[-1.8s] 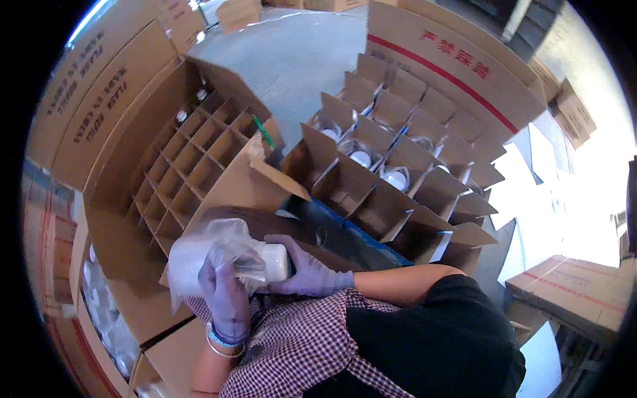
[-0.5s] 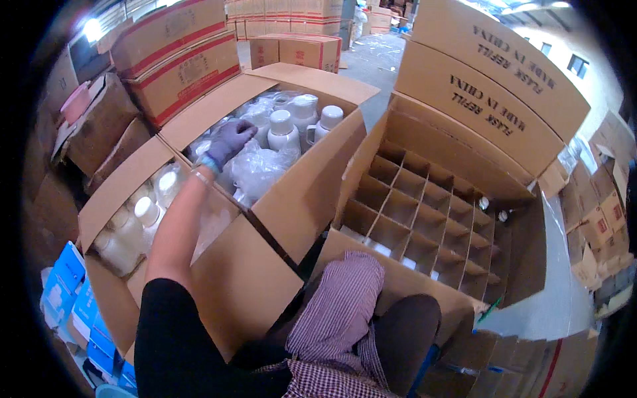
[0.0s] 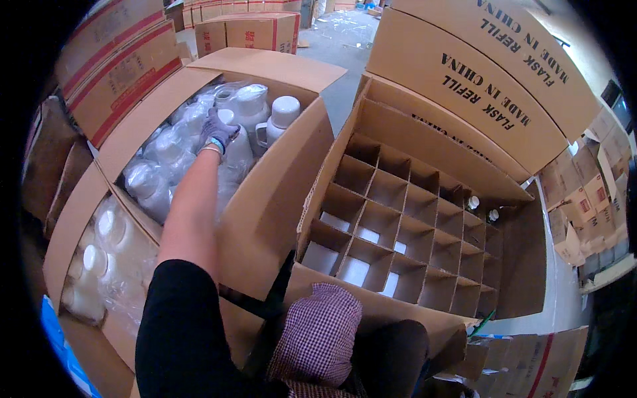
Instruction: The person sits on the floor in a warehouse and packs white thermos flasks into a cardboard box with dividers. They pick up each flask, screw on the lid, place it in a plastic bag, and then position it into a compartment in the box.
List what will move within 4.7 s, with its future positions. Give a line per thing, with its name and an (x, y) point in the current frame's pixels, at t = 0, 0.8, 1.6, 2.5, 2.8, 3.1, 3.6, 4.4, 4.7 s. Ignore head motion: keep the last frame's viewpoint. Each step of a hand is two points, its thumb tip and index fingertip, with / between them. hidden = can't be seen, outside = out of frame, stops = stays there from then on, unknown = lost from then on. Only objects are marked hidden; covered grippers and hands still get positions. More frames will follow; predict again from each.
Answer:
white thermos flask body with handle: (234, 147) outside (307, 298) (346, 342) (379, 338) (410, 356) (410, 350) (422, 361) (441, 374)
white cup lid: (226, 117) hidden (438, 279) (436, 264) stops
white flask base with black centre: hidden outside (240, 296) (287, 333) (345, 307) (378, 274) (365, 261) stops
silvery glass flask liner with white stopper: (473, 203) (473, 203) (473, 203) (473, 203) (473, 203) (473, 203) (473, 203) (512, 210) (441, 375)
left hand: (237, 126)/(213, 107) outside (233, 327)/(244, 284) (271, 344)/(287, 312) (341, 298)/(348, 289) (372, 264)/(375, 245) (426, 231)/(431, 207) (501, 198)/(510, 172) (425, 379)/(486, 309)
right hand: (465, 389)/(469, 385) outside/(433, 397) (433, 294)/(460, 267) (415, 372)/(416, 343) (410, 397)/outside outside (436, 395)/(462, 377) (462, 383)/(471, 362) (495, 382)/(498, 359)

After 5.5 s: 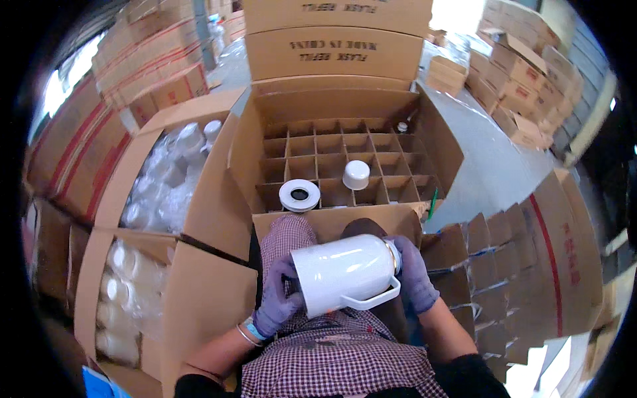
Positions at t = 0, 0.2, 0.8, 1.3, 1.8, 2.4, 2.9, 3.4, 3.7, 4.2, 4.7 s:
white thermos flask body with handle: (344, 275) (316, 258) (313, 312) (307, 309) (297, 295) (287, 294) (268, 263) (242, 248) (260, 240) (324, 270) (331, 260)
white cup lid: (356, 175) (356, 175) (356, 175) (356, 175) (356, 175) (356, 175) (356, 175) (331, 181) (325, 234) (326, 307) (328, 304)
white flask base with black centre: (300, 195) (300, 195) (300, 195) (300, 195) (300, 195) (300, 195) (300, 195) (300, 195) (300, 195) (298, 196) (294, 183)
silvery glass flask liner with white stopper: hidden hidden hidden (337, 299) (335, 287) (324, 281) (309, 255) (281, 218) hidden hidden hidden
left hand: (307, 296)/(292, 272) (280, 267)/(278, 241) unknown
right hand: (393, 247)/(385, 241) (382, 253)/(388, 228) (334, 341)/(329, 274) (323, 339)/(337, 295) (309, 325)/(323, 264) (301, 315)/(310, 254) (301, 284)/(301, 226) (332, 197)/(331, 167) (324, 230)/(316, 216) (312, 200)/(312, 186) (310, 165)/(303, 159)

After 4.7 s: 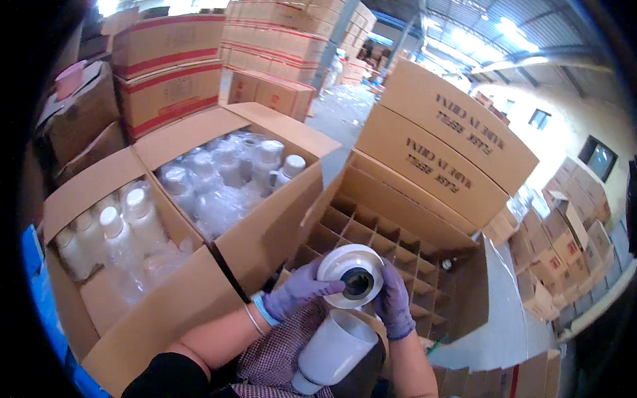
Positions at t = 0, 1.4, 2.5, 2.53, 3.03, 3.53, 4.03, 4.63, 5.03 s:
white thermos flask body with handle: (336, 348) (336, 348) (331, 356) (332, 356) (329, 356) (326, 362) (321, 353) (346, 382) (323, 386)
white cup lid: (307, 382) (307, 382) (306, 393) (307, 393) (309, 396) (305, 394) (301, 393) hidden hidden
white flask base with black centre: (351, 276) (390, 301) (350, 322) (350, 323) (348, 323) (341, 333) (339, 320) (369, 372) (350, 368)
left hand: (340, 285)/(343, 268) (382, 344)/(408, 317) (329, 325)/(340, 324) (329, 325)/(340, 324) (328, 318)/(338, 322) (318, 348)/(339, 340) (310, 299)/(312, 292) (319, 393)/(330, 355) (312, 390)/(320, 355)
right hand: (376, 271)/(371, 260) (397, 299)/(381, 289) (367, 333)/(357, 327) (368, 333)/(358, 327) (362, 332)/(354, 326) (360, 333)/(343, 332) (368, 332)/(373, 313) (359, 363)/(365, 341) outside/(330, 361)

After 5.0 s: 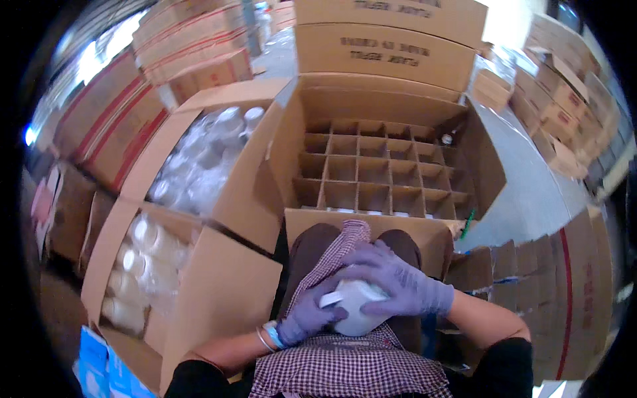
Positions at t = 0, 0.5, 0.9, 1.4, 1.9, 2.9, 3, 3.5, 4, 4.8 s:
white thermos flask body with handle: (354, 306) (363, 302) (359, 285) (358, 264) (352, 261) (361, 264) (361, 264) (361, 264) (373, 265) (515, 393)
white cup lid: hidden hidden hidden (344, 315) (345, 312) (353, 316) (353, 316) (353, 316) (360, 315) outside
white flask base with black centre: (362, 276) (374, 292) (382, 259) (368, 232) (359, 227) (367, 224) (367, 224) (367, 224) hidden hidden
clear plastic bag: (209, 189) (209, 189) (209, 189) (210, 182) (211, 180) (307, 149) (313, 145) (349, 179) (362, 252) (510, 383)
left hand: (348, 315)/(343, 276) (332, 312)/(346, 275) (358, 353)/(350, 289) (211, 197)/(199, 184) (218, 156)/(212, 150) (333, 215)/(338, 178) (332, 188)/(335, 157) (324, 193)/(327, 184) (355, 303)/(342, 284) (419, 340)/(433, 333)
right hand: (366, 316)/(341, 276) (387, 297)/(380, 280) (380, 257)/(397, 256) (383, 224)/(382, 220) (366, 225)/(361, 214) (348, 154)/(337, 143) (347, 163)/(340, 146) (385, 219)/(387, 214) (368, 326)/(370, 303) outside

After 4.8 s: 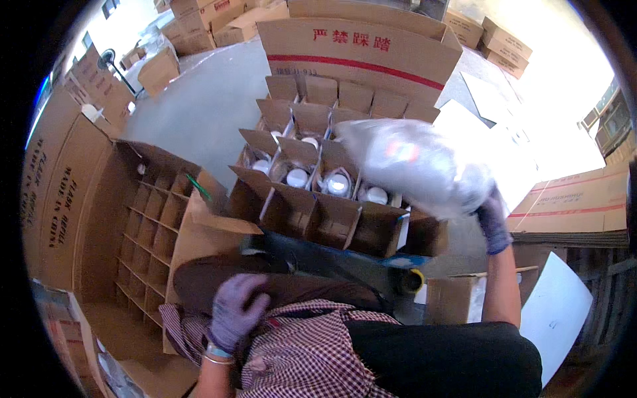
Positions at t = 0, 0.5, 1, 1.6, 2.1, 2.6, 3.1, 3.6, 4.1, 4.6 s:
white thermos flask body with handle: (420, 166) (425, 188) hidden hidden hidden hidden hidden hidden hidden hidden
white cup lid: (474, 185) (448, 187) hidden hidden hidden hidden hidden hidden hidden hidden
clear plastic bag: (408, 164) (425, 186) hidden hidden hidden hidden hidden hidden hidden hidden
white thermos flask body with handle: (111, 352) (111, 352) (111, 352) (120, 344) (153, 392) (216, 345) (154, 352) (151, 334) (147, 324) (136, 336)
white cup lid: (103, 341) (103, 341) (103, 341) (107, 333) (120, 344) (239, 294) (156, 245) stops
white flask base with black centre: hidden hidden hidden hidden outside (201, 384) (144, 389) (135, 371) (123, 374) (133, 386)
left hand: (265, 298)/(263, 280) (225, 318)/(220, 304) (127, 365)/(127, 365) (123, 355)/(122, 356) (135, 382)/(122, 372) (236, 385)/(204, 370) outside/(160, 385) (154, 375)/(153, 367) (173, 388)/(117, 359) (140, 393)/(128, 356)
right hand: (472, 194)/(476, 170) (443, 195)/(450, 178) (378, 141)/(384, 136) (262, 187)/(263, 178) (183, 343)/(124, 300) (226, 294)/(227, 295) (155, 252)/(140, 236) (161, 295)/(152, 285) (160, 273)/(146, 267) (125, 276)/(118, 272)

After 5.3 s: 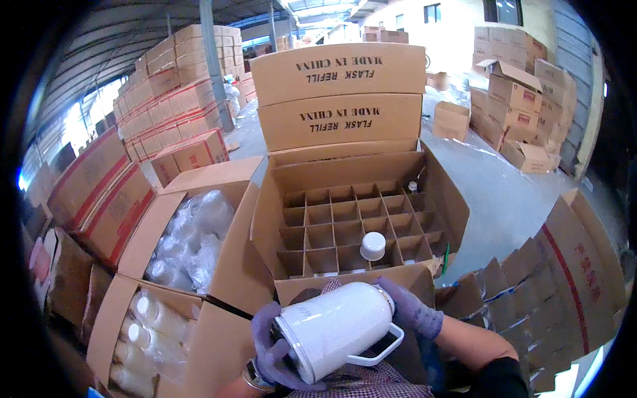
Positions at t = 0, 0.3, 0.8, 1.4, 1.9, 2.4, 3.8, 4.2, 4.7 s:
white thermos flask body with handle: (338, 325) (320, 312) (396, 287) (381, 296) (397, 278) (422, 317) (315, 375) (311, 362) (289, 333)
white flask base with black centre: (291, 348) (245, 321) (318, 265) stops
silvery glass flask liner with white stopper: (412, 187) (412, 187) (412, 187) (412, 187) (407, 197) (396, 217) (330, 372) (329, 345) (297, 318)
left hand: (328, 381)/(291, 320) (267, 345)/(267, 294) (330, 281)/(308, 244) (389, 204)/(388, 183) (413, 189)/(410, 181) (389, 220)/(370, 157) (311, 357)/(310, 327) (322, 362)/(310, 328) (251, 345)/(266, 335)
right hand: (376, 299)/(369, 283) (386, 301)/(384, 268) (457, 287)/(452, 273) (415, 318)/(417, 304) (415, 302)/(421, 290) (449, 302)/(437, 293) outside/(325, 352) (327, 382)/(327, 328) (314, 314)/(301, 282)

